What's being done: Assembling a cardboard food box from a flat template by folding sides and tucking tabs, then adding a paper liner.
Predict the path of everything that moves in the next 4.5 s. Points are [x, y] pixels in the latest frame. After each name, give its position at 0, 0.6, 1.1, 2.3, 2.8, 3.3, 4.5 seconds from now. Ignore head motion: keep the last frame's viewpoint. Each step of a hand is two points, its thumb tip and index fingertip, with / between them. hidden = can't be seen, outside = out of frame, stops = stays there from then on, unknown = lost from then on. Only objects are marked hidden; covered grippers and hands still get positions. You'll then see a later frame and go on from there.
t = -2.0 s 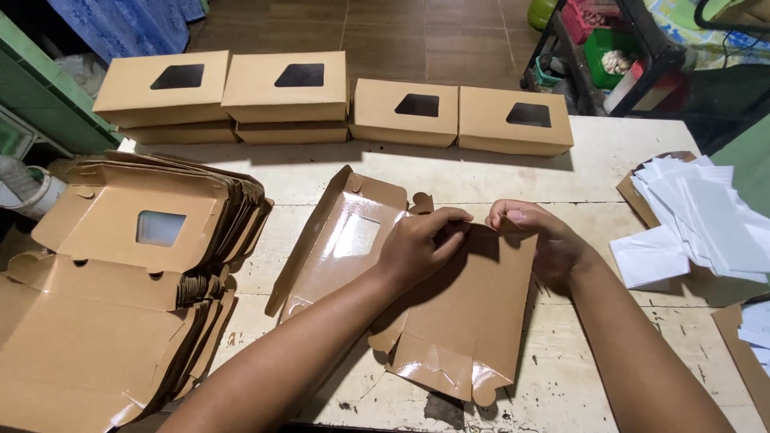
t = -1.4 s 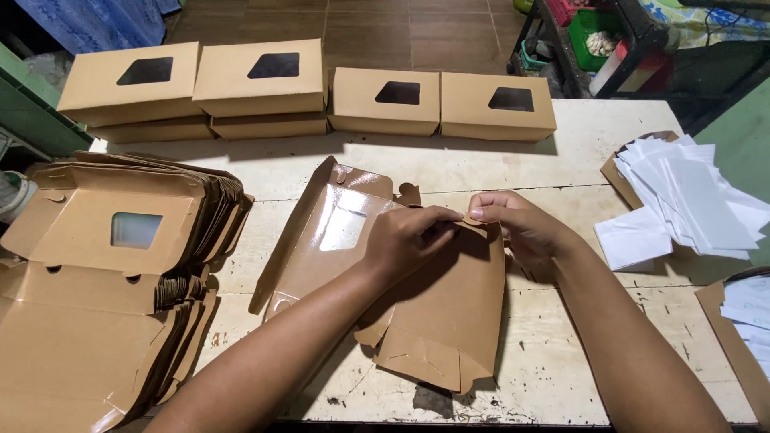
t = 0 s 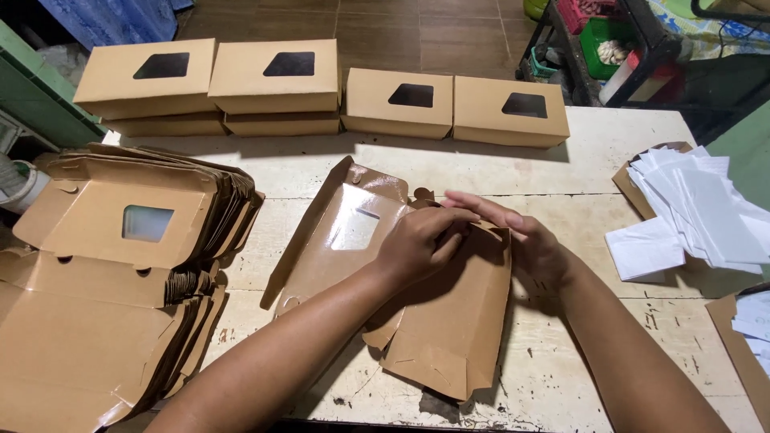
brown cardboard food box with window: [401, 286] [395, 281] [393, 280] [418, 228] [405, 220] stops
left hand: [459, 234]/[477, 216] [448, 218]/[464, 198] [459, 214]/[470, 197] [496, 288]/[494, 285] [478, 232]/[481, 231] [458, 242]/[472, 226] [460, 237]/[469, 220]
right hand: [519, 221]/[450, 194] [489, 200]/[476, 209] [491, 216]/[459, 178] [534, 174]/[516, 160] [483, 256]/[480, 221] [492, 226]/[492, 230] [473, 233]/[463, 213]

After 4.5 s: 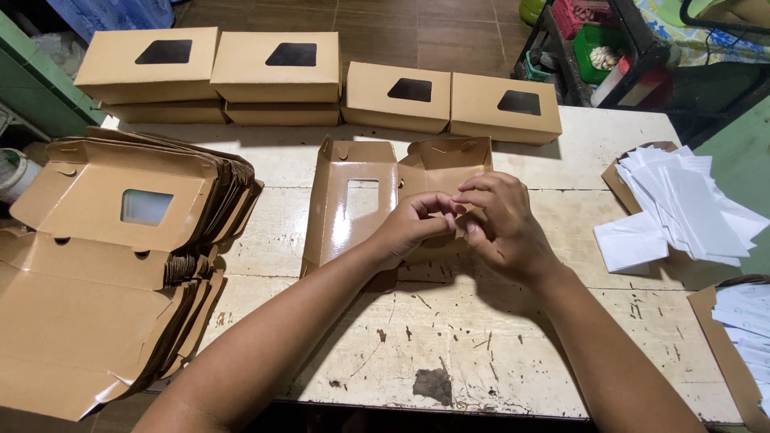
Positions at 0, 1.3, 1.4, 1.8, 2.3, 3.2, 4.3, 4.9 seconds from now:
brown cardboard food box with window: [399, 204] [405, 205] [406, 205] [413, 204] [445, 137] [472, 166] [517, 211] [506, 217]
left hand: [455, 227]/[464, 210] [463, 234]/[464, 230] [465, 236]/[466, 231] [509, 368]/[532, 370] [476, 241]/[453, 216] [427, 177]/[431, 201] [451, 202]/[457, 174] [446, 189]/[455, 157]
right hand: [467, 223]/[458, 202] [479, 244]/[469, 219] [487, 236]/[475, 220] [517, 216]/[527, 215] [535, 192]/[554, 213] [430, 233]/[433, 231] [435, 226]/[435, 224] [455, 223]/[453, 222]

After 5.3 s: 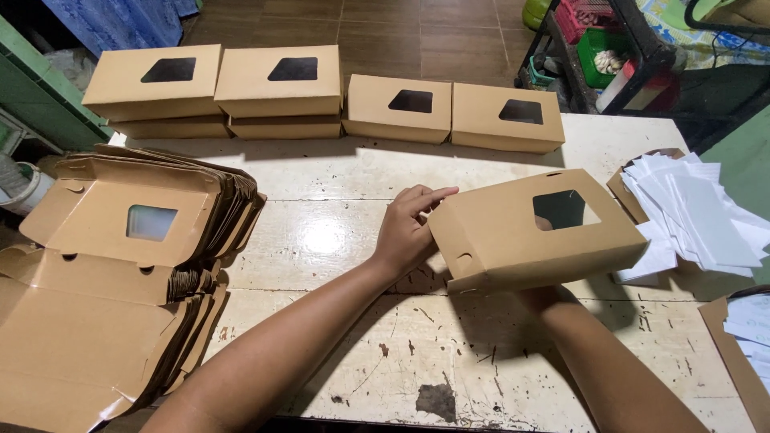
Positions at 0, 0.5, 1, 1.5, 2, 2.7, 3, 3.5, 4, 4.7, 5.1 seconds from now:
brown cardboard food box with window: [520, 233] [528, 232] [496, 182] [501, 180] [446, 148] [460, 186] [459, 191] [440, 189] [425, 185] stops
left hand: [450, 210]/[455, 188] [450, 216]/[451, 200] [438, 203]/[426, 240] [439, 201]/[423, 238] [355, 166]/[375, 161] [359, 165]/[365, 150] [389, 169]/[348, 135] [456, 234]/[471, 199] [473, 246]/[461, 238] [467, 241]/[455, 239] [469, 239]/[454, 240]
right hand: [491, 256]/[487, 254] [465, 238]/[464, 236] [460, 238]/[461, 237] [460, 242]/[465, 242] [574, 168]/[541, 160] [534, 186]/[524, 201] [515, 195]/[506, 179] [495, 214]/[486, 188] [472, 231]/[482, 211] [470, 234]/[470, 216] [471, 242]/[465, 238]

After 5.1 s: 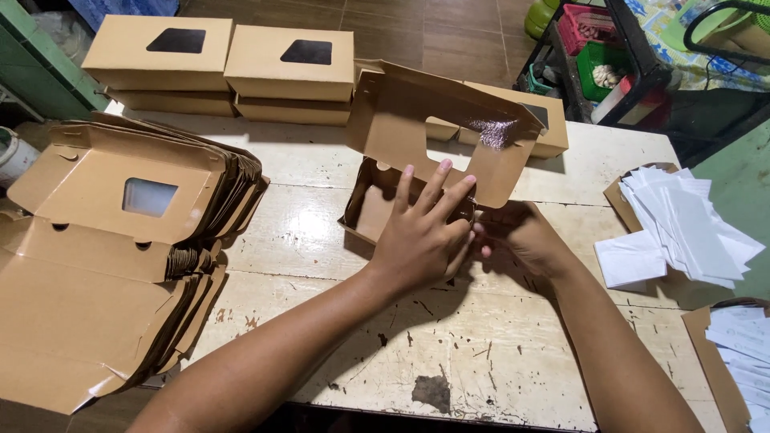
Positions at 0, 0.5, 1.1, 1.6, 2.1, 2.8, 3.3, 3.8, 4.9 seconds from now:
brown cardboard food box with window: [431, 178] [436, 176] [451, 176] [466, 185] [485, 182] [458, 207] [443, 209] [416, 207] [405, 206]
left hand: [474, 232]/[458, 233] [466, 238]/[455, 236] [464, 263]/[454, 263] [473, 239]/[466, 225] [417, 203]/[397, 223] [384, 154]/[390, 136] [435, 181]/[430, 141] [453, 217]/[437, 242] [472, 224]/[467, 221]
right hand: [473, 237]/[468, 232] [471, 237]/[468, 221] [514, 193]/[510, 230] [534, 190]/[521, 202] [552, 178]/[543, 194] [565, 180]/[552, 174] [521, 207]/[533, 215] [483, 228]/[486, 226] [487, 215]/[495, 220]

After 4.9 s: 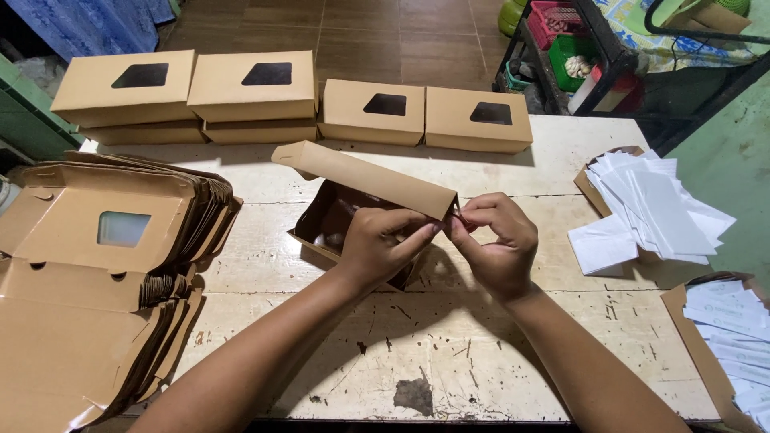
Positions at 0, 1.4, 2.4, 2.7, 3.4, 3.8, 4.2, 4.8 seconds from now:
brown cardboard food box with window: [367, 214] [373, 214] [450, 210] [492, 232] [497, 222] [503, 229] [507, 231] [512, 224]
left hand: [433, 225]/[429, 223] [435, 225]/[443, 220] [376, 179]/[378, 162] [420, 223]/[424, 210] [424, 215]/[425, 211] [429, 220]/[428, 218] [431, 226]/[428, 216] [451, 240]/[459, 206]
right hand: [448, 215]/[456, 220] [445, 226]/[461, 218] [524, 172]/[550, 143] [436, 247]/[442, 245] [448, 211]/[450, 213] [439, 222]/[439, 226] [443, 217]/[445, 220] [464, 208]/[465, 212]

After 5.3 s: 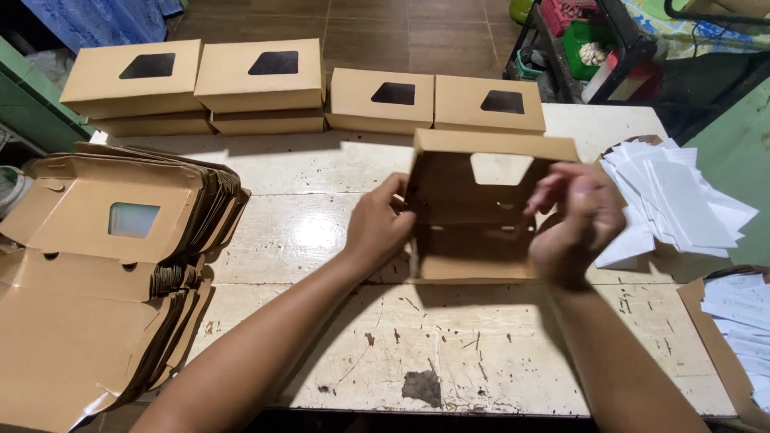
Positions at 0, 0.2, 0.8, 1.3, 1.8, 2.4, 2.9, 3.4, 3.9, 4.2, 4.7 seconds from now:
brown cardboard food box with window: [479, 210] [461, 200] [454, 207] [431, 217] [420, 220] [414, 217] [436, 207] [441, 216] [430, 212] [412, 204] [398, 195]
white paper liner sheet: [686, 203] [686, 203] [686, 203] [686, 203] [688, 200] [692, 191] [429, 236] [423, 254] [423, 258] [421, 251] [402, 240]
left hand: [410, 216]/[420, 196] [395, 200]/[403, 184] [404, 207]/[407, 196] [386, 195]/[383, 196] [388, 199]/[392, 190] [385, 198]/[386, 180] [386, 204]/[385, 201] [387, 205]/[384, 208] [387, 208]/[391, 197] [377, 203]/[375, 186] [370, 187]/[366, 157]
right hand: [585, 179]/[555, 172] [576, 161]/[597, 128] [485, 218]/[486, 201] [502, 230]/[501, 174] [723, 184]/[727, 184] [727, 191]/[726, 180] [436, 263]/[432, 254] [420, 291]/[435, 276] [420, 287]/[442, 270] [539, 247]/[542, 238] [749, 324]/[754, 315]

